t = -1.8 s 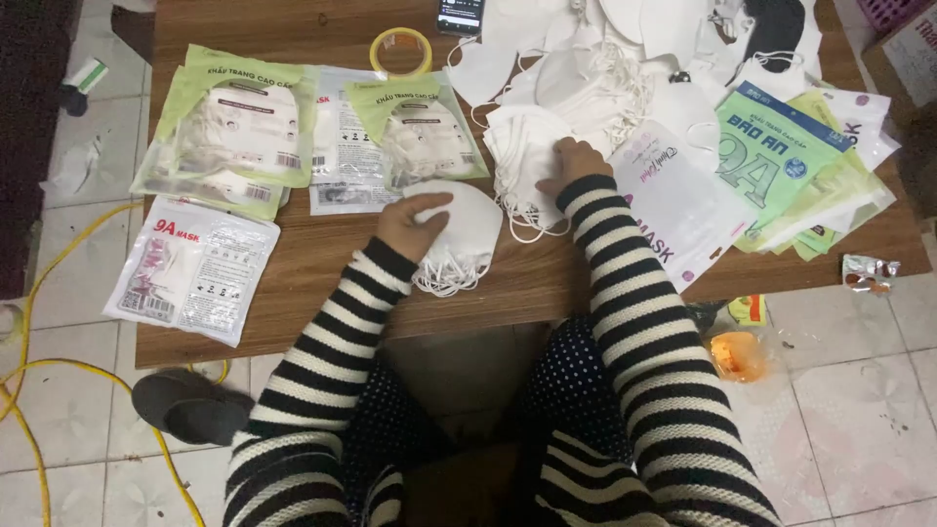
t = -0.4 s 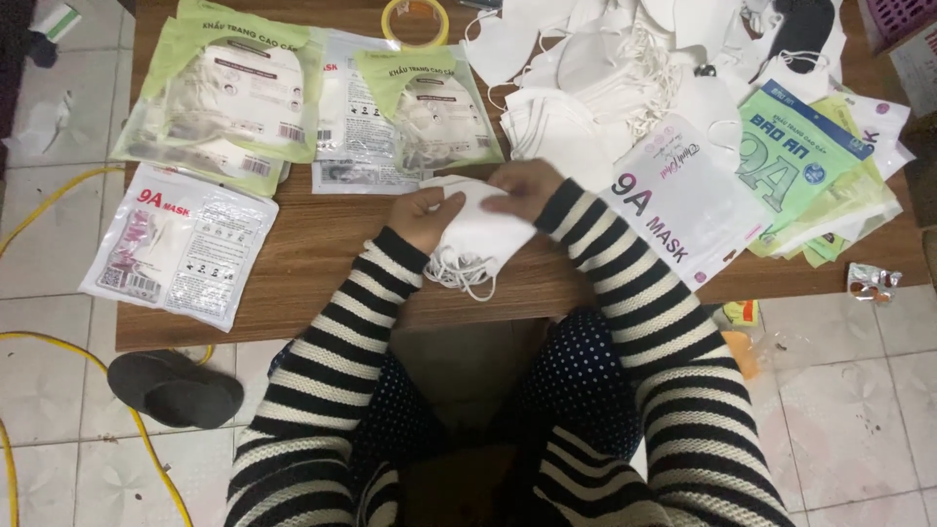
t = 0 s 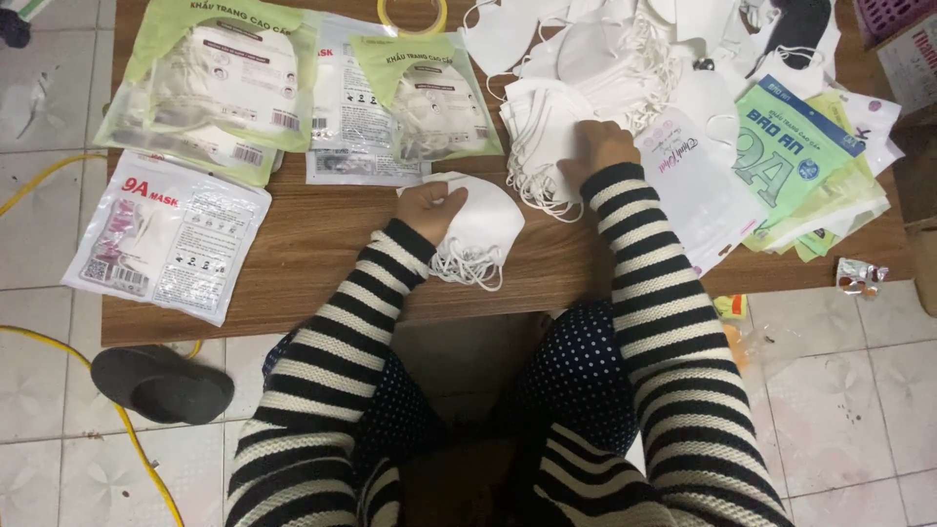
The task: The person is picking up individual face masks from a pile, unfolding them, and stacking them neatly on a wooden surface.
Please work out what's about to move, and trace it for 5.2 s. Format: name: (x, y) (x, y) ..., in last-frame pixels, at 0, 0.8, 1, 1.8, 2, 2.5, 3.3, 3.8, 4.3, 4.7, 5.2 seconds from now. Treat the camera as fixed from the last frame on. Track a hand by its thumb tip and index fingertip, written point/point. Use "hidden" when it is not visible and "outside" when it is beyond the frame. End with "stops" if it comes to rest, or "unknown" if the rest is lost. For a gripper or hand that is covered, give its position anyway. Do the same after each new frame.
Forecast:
white face mask: (558, 135) (563, 131) (557, 143) (494, 215) (495, 217) (488, 206) (487, 206) (477, 202) hidden hidden hidden
white face mask: hidden hidden hidden (571, 133) (571, 133) (571, 133) (566, 135) (571, 146) (509, 199) (506, 214) (504, 220)
left hand: (462, 189)/(461, 196) (450, 173)/(449, 179) (440, 167)/(447, 174) (460, 175)/(469, 201) (466, 181)/(475, 202) (452, 177)/(461, 183) (448, 175)/(454, 178) (438, 174)/(443, 176) (451, 180)/(454, 183) (457, 187)/(462, 193) (465, 189)/(469, 194)
right hand: (567, 165)/(582, 128) (565, 151)/(580, 126) (550, 149)/(570, 122) (488, 192)/(494, 193) (484, 195)/(490, 194) (552, 141)/(560, 122) (556, 162)/(576, 122) (536, 164)/(547, 133) (488, 174)/(500, 165) (485, 193)/(492, 192) (475, 197)/(482, 197)

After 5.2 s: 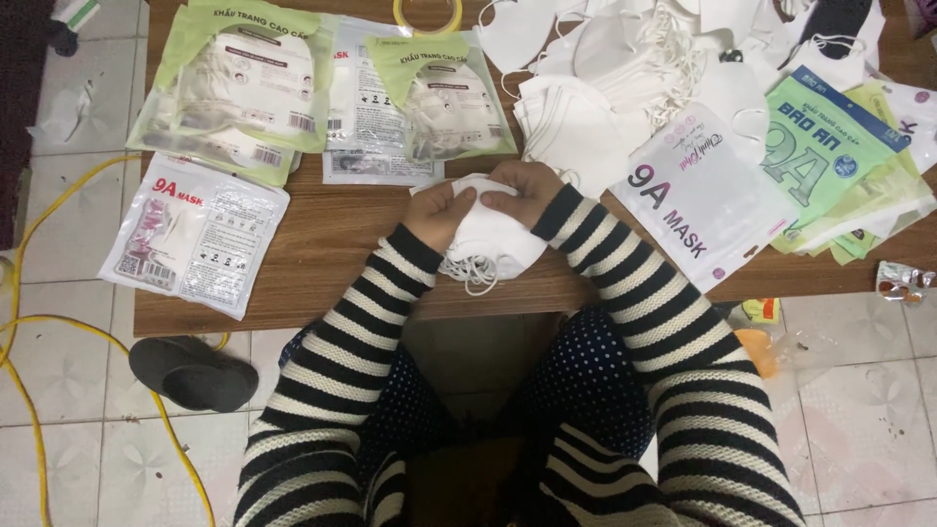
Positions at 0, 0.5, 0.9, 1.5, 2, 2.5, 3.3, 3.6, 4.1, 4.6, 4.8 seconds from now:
white face mask: (580, 132) (580, 132) (570, 131) (568, 130) (500, 207) (492, 218) (492, 214) (490, 215) (489, 216) (489, 214) hidden
white face mask: hidden hidden hidden hidden (571, 127) (571, 127) (571, 127) (571, 127) (565, 130) (557, 131) (531, 170)
left hand: (471, 187)/(477, 192) (461, 177)/(468, 185) (461, 180)/(465, 186) (455, 178)/(459, 183) (458, 178)/(461, 183) (466, 178)/(468, 186) (459, 183)/(461, 185) (459, 187)/(446, 143) (456, 193)/(474, 187) (454, 191)/(473, 184) (462, 184)/(466, 175)
right hand: (481, 195)/(488, 195) (587, 137)/(603, 109) (586, 153)/(611, 116) (597, 106)/(600, 103) (507, 176)/(515, 161) (489, 190)/(496, 178) (581, 155)/(602, 115) (580, 157)/(602, 119) (581, 155)/(603, 115) (589, 109)/(591, 107) (541, 148)/(546, 138)

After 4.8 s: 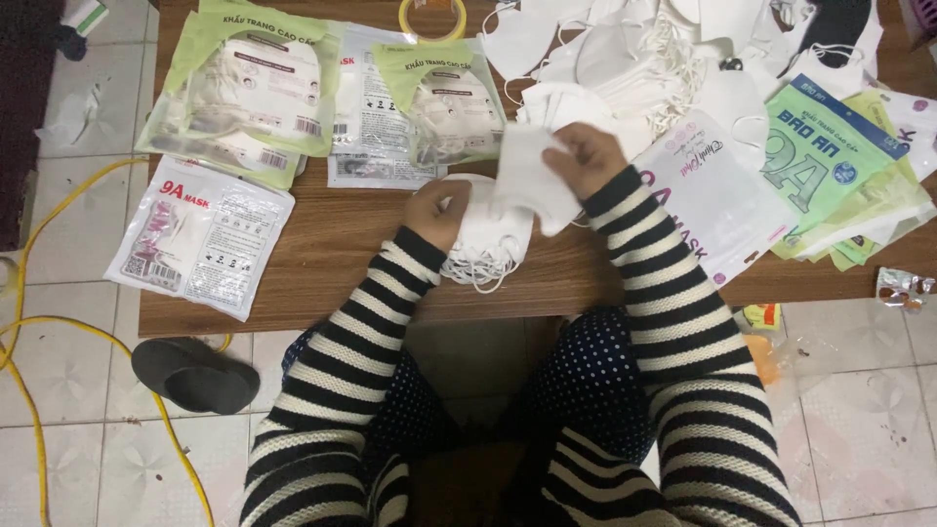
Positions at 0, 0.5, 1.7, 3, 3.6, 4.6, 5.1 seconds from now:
white face mask: (534, 176) (496, 221) (492, 220) hidden hidden hidden hidden
white face mask: hidden (573, 129) (565, 134) (500, 209) (493, 210) (491, 211) hidden
white face mask: hidden hidden hidden (572, 124) (572, 124) (563, 138) (527, 175)
left hand: (466, 191)/(469, 182) (465, 191)/(464, 193) (460, 187)/(460, 190) (456, 181)/(464, 182) (450, 176)/(463, 183) stops
right hand: (544, 156)/(549, 146) (501, 195)/(508, 182) (565, 164)/(601, 118) (509, 191)/(515, 186) (525, 166)/(533, 152) (591, 142)/(595, 125) (547, 155)/(555, 142)

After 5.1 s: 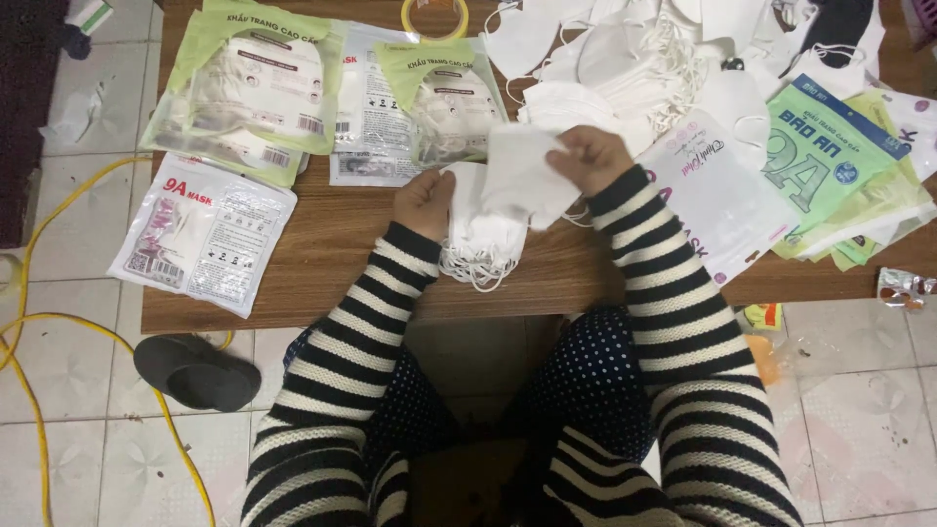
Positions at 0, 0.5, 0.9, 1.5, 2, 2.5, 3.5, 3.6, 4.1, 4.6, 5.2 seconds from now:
white face mask: (527, 173) (497, 206) (492, 205) (492, 205) hidden hidden hidden hidden hidden hidden hidden
white face mask: hidden (566, 127) (566, 127) (567, 135) (543, 162) (497, 200) (492, 207) (492, 206) (493, 210) hidden hidden
white face mask: hidden hidden hidden hidden hidden (570, 120) (565, 134) (566, 132) (563, 137) (507, 195) (494, 205)
left hand: (444, 171)/(455, 183) (455, 175)/(462, 183) (451, 173)/(459, 182) (449, 178)/(456, 190) (446, 175)/(454, 178) (446, 173)/(455, 183) (454, 179)/(444, 146) (453, 186)/(449, 151) (456, 184)/(466, 174) (459, 175)/(458, 178) (458, 177)/(457, 177)
right hand: (547, 154)/(555, 140) (516, 182)/(521, 179) (582, 149)/(590, 134) (600, 156)/(610, 133) (568, 131)/(572, 125) (520, 163)/(525, 161) (594, 157)/(614, 124) (597, 158)/(611, 130) (607, 125)/(612, 127) (544, 167)/(548, 161) (577, 166)/(596, 129)

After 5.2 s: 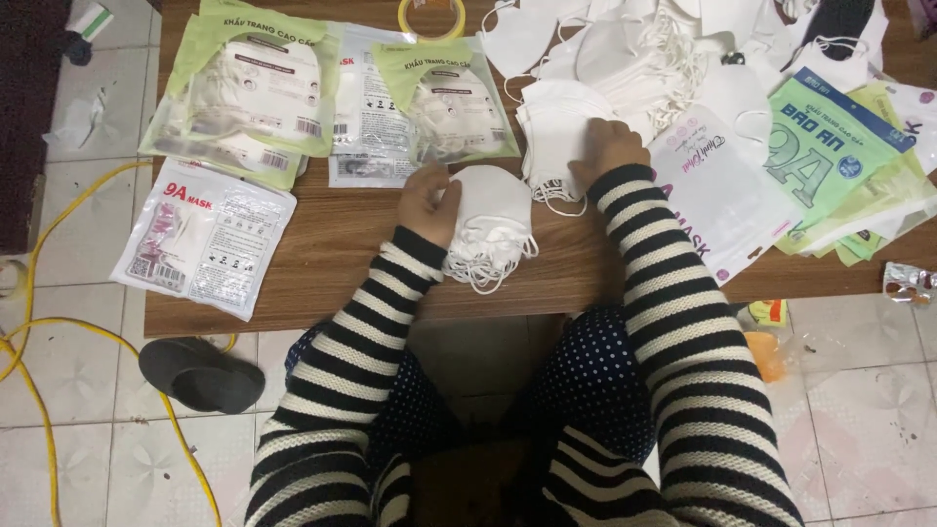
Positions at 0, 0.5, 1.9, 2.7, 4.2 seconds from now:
white face mask: (561, 130) (562, 129) (508, 190) (488, 184) (486, 198)
right hand: (575, 163)/(595, 125) (588, 153)/(590, 120) (535, 161)/(538, 156) (541, 154)/(542, 145) (595, 109)/(597, 107)

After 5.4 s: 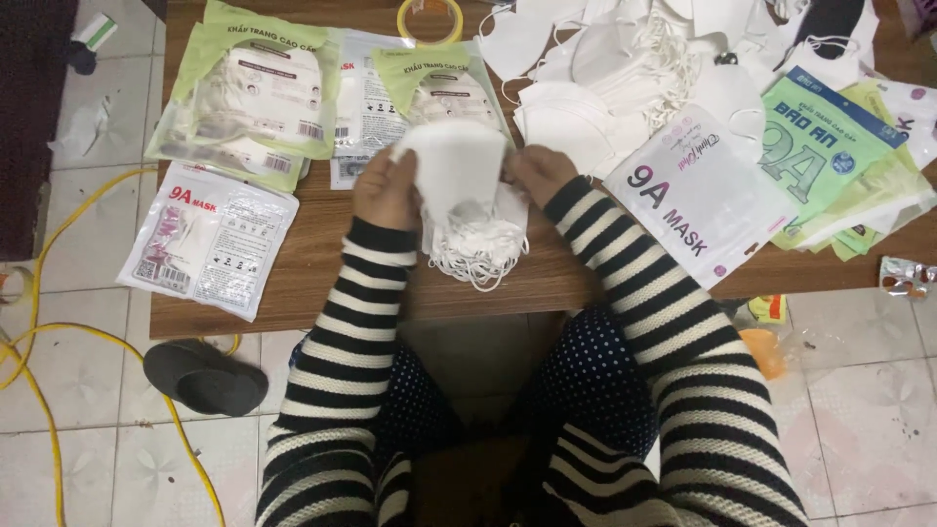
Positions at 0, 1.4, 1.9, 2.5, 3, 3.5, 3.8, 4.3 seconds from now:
stack of white face masks: (476, 239) (579, 128) (573, 121) stops
white face mask: hidden (579, 106) (572, 115) (483, 198) (482, 204) (486, 208) (483, 203) (469, 197)
left hand: (404, 155)/(405, 143) (407, 161)/(409, 146) (426, 168)/(427, 153) (439, 170)/(444, 160) (451, 177)/(452, 161) (471, 195)/(478, 175) (457, 188)/(470, 175) (445, 190)/(457, 173)
right hand: (511, 156)/(511, 166) (599, 135)/(619, 90) (606, 99)/(606, 106) (494, 179)/(500, 181) (486, 185)/(494, 182) (485, 196)/(494, 175) (551, 133)/(556, 110) (570, 148)/(609, 97)

